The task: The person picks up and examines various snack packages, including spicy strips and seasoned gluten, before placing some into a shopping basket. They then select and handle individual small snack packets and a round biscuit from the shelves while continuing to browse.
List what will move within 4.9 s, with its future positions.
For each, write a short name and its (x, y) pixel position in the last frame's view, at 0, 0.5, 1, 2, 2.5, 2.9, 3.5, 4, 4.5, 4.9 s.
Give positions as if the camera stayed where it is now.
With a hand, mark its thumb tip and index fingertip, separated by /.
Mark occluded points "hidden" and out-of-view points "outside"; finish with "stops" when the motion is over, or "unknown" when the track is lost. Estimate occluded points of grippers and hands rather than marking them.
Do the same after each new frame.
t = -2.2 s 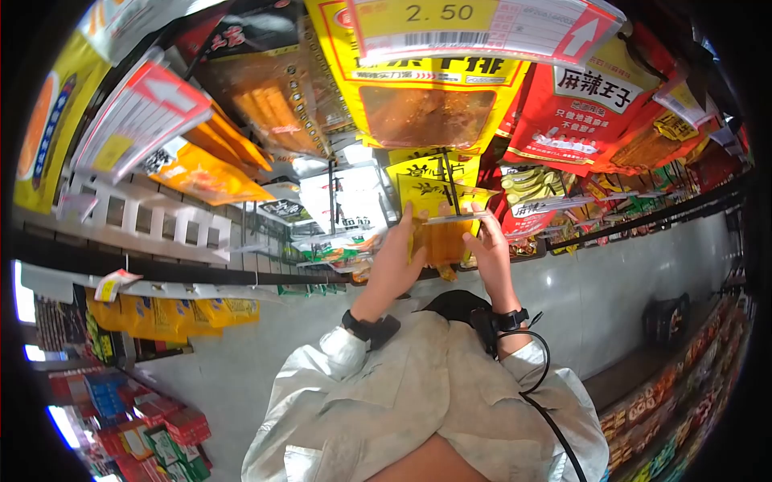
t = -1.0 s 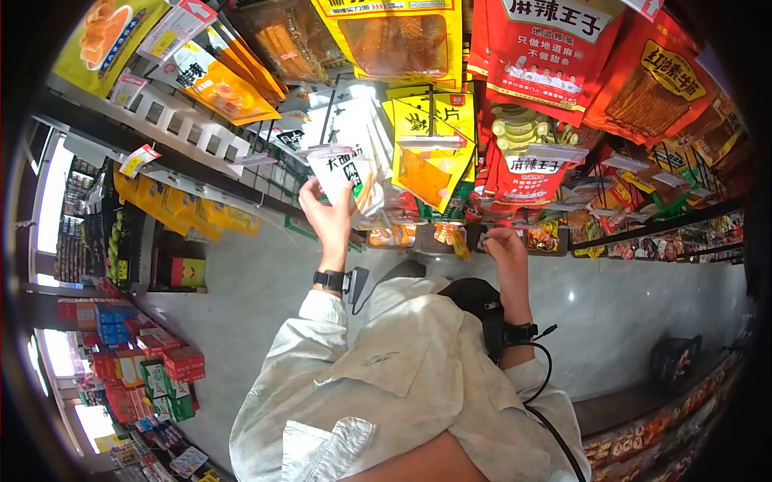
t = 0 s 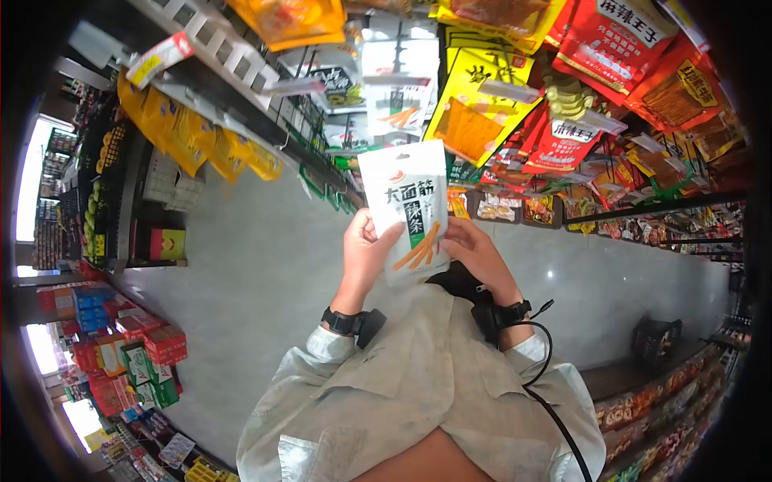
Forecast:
white spicy gluten strip pouch: (407, 208) (383, 272) (463, 343) (576, 425) (524, 417) (441, 397) (311, 364) (274, 342) (448, 225) (466, 204)
left hand: (399, 225)/(392, 214) (385, 304)/(393, 289) (442, 355)/(449, 334) (549, 415)/(548, 400) (505, 417)/(500, 399) (429, 397)/(433, 381) (314, 377)/(327, 363) (293, 361)/(298, 339) (438, 294)/(432, 259) (449, 247)/(434, 212)
right hand: (444, 243)/(439, 222) (406, 307)/(407, 295) (444, 369)/(456, 347) (538, 435)/(545, 426) (505, 422)/(509, 409) (442, 410)/(448, 397) (334, 389)/(336, 371) (316, 379)/(311, 345) (450, 265)/(450, 243) (471, 238)/(464, 227)

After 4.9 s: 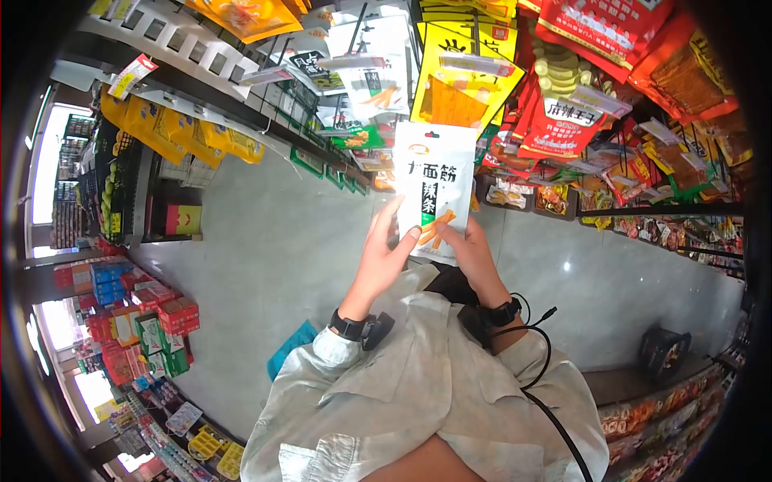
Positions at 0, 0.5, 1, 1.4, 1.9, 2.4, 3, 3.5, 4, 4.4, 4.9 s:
white spicy gluten strip pouch: (433, 189) (399, 136) (377, 100) (376, 89) (379, 85) (379, 85) (379, 85) hidden hidden hidden hidden
left hand: (414, 233)/(401, 196) (375, 177)/(362, 136) (346, 140)/(340, 101) (345, 126)/(343, 88) (364, 122)/(364, 85) (447, 248)/(460, 232) (442, 239)/(440, 234) (637, 276)/(634, 277) (627, 265)/(625, 265) (651, 292)/(648, 293) (692, 295)/(690, 295)
right hand: (441, 225)/(436, 213) (407, 171)/(408, 156) (378, 133)/(385, 116) (377, 121)/(393, 103) (404, 158)/(410, 151) (502, 250)/(506, 239) (592, 394)/(596, 390) (534, 411)/(533, 409) (593, 394)/(590, 395) (652, 397)/(651, 395) (635, 386)/(632, 387)

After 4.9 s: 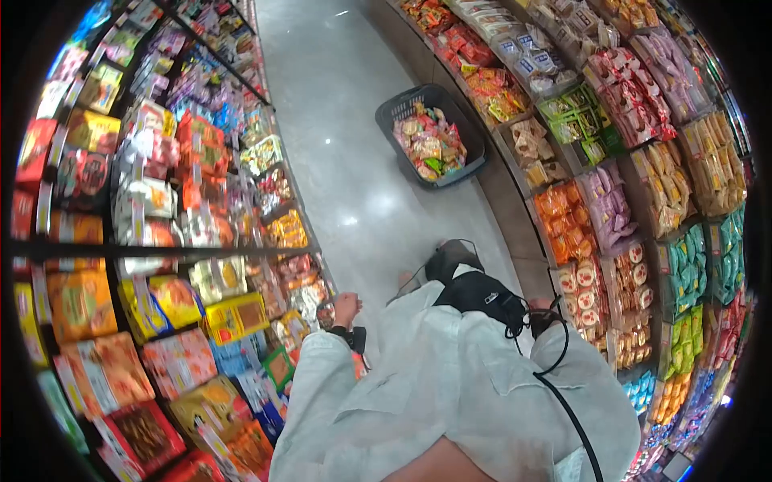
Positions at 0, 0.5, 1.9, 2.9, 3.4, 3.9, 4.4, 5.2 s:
round rice cracker in red-trimmed wrapper: hidden hidden hidden (359, 33) (359, 59) (419, 104) (472, 173) (517, 322)
round rice cracker in red-trimmed wrapper: hidden hidden hidden (356, 30) (346, 61) (386, 121) (432, 146) (507, 278)
small lilac snack packet: hidden hidden hidden (364, 21) (352, 33) (371, 105) (425, 129) (507, 257)
left hand: (356, 294)/(358, 298) (349, 199)/(343, 203) (356, 163)/(347, 138) (356, 16)/(375, 36) (351, 25)/(362, 38) (373, 96)/(383, 114) (429, 124)/(423, 138) (516, 259)/(502, 265)
right hand: (526, 304)/(528, 305) (496, 161)/(496, 165) (419, 154)/(426, 145) (348, 22)/(369, 14) (346, 42)/(373, 32) (426, 81)/(439, 90) (467, 165)/(483, 164) (508, 328)/(522, 327)

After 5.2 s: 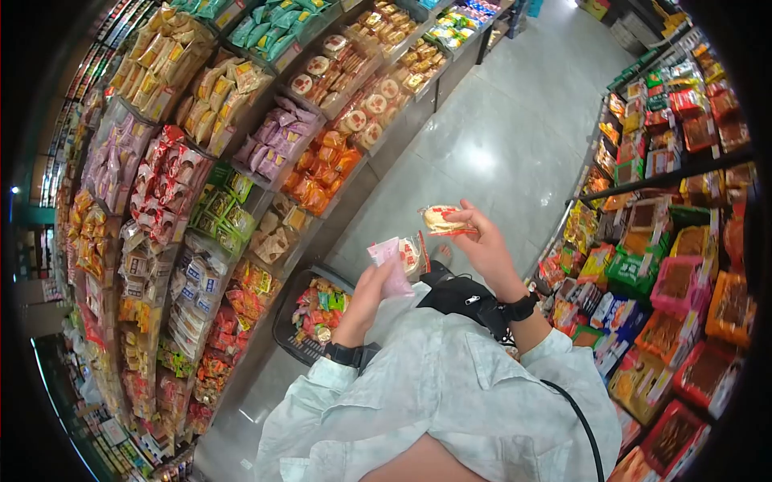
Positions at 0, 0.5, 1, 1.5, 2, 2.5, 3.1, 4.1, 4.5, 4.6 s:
round rice cracker in red-trimmed wrapper: (444, 219) (446, 192) (410, 78) (324, 86) (304, 84) stops
round rice cracker in red-trimmed wrapper: (409, 255) (427, 199) (368, 101) (307, 147) (306, 148) (341, 88) (454, 83) (462, 136) (389, 100) (371, 97)
small lilac snack packet: (391, 268) (414, 199) (350, 102) (299, 148) (301, 145) (334, 93) (437, 91) (458, 146) (361, 129) (337, 134)
left hand: (388, 261)/(400, 264) (412, 188)/(423, 197) (346, 94)/(358, 99) (290, 146)/(300, 144) (291, 142)/(298, 140) (333, 88)/(338, 89) (442, 91)/(441, 84) (463, 139)/(458, 139) (362, 125)/(361, 126) (339, 129)/(339, 130)
right hand: (454, 236)/(447, 222) (463, 190)/(455, 178) (408, 76)/(411, 60) (325, 80)/(328, 75) (311, 76)/(303, 72) (369, 58)/(366, 57) (468, 74)/(461, 71) (475, 141)/(466, 135) (393, 94)/(392, 98) (375, 87)/(376, 93)

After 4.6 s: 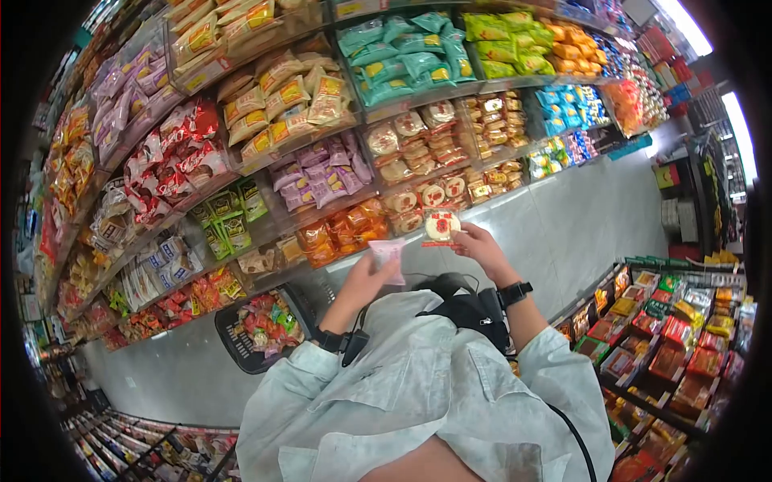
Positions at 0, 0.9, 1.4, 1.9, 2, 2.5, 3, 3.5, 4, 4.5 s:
round rice cracker in red-trimmed wrapper: (442, 225) (393, 170) (393, 170) (393, 170) (393, 170) (393, 170) (393, 170) (393, 170) hidden hidden
small lilac snack packet: (387, 261) (395, 184) (390, 216) (411, 245) (423, 251) (419, 265) (317, 205) (317, 194) (307, 188) (298, 190)
left hand: (394, 264)/(390, 251) (401, 180)/(393, 180) (395, 212)/(393, 207) (423, 271)/(398, 235) (435, 274)/(408, 241) (377, 299)/(355, 292) (327, 341)/(331, 341) (320, 353)/(324, 353) (400, 385)/(402, 383) (366, 386)/(369, 383)
right hand: (454, 233)/(449, 230) (425, 176)/(416, 175) (421, 194)/(414, 185) (423, 242)/(413, 221) (431, 249)/(424, 236) (429, 252)/(420, 235) (341, 206)/(347, 184) (320, 208)/(320, 193) (302, 196)/(301, 191) (301, 190)/(303, 185)

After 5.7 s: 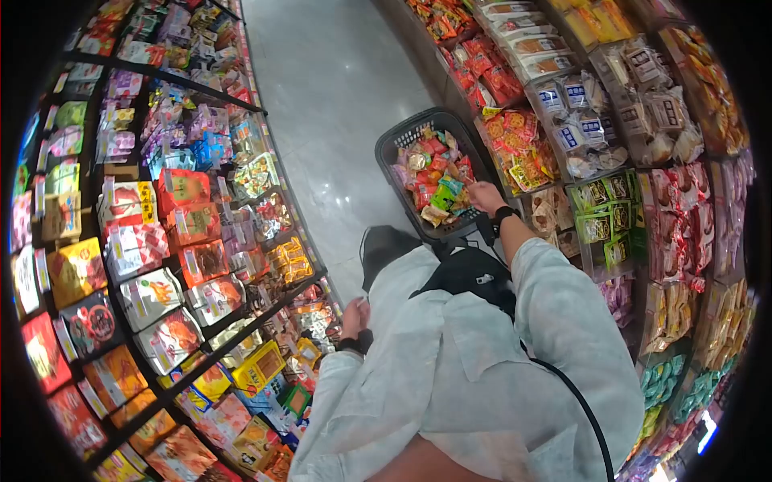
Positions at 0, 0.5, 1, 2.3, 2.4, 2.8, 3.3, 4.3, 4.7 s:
small orange snack packet: hidden hidden hidden hidden hidden hidden (392, 175) (231, 130) (204, 66)
round biscuit pack with pink packet: hidden hidden hidden (401, 159) (404, 159) (437, 148) (410, 195) (270, 133) (230, 46)
left hand: (356, 296)/(362, 296) (375, 207)/(350, 192) (361, 185)/(354, 179) (366, 189)/(360, 185) (367, 189)/(361, 185) (372, 179)/(367, 177) (371, 138)/(378, 143) (229, 128)/(235, 113) (201, 68)/(202, 62)
right hand: (469, 189)/(467, 193) (470, 203)/(475, 210) (414, 158)/(424, 160) (398, 155)/(406, 160) (401, 154)/(410, 158) (442, 138)/(439, 141) (434, 182)/(412, 173) (270, 119)/(271, 125) (231, 33)/(232, 44)

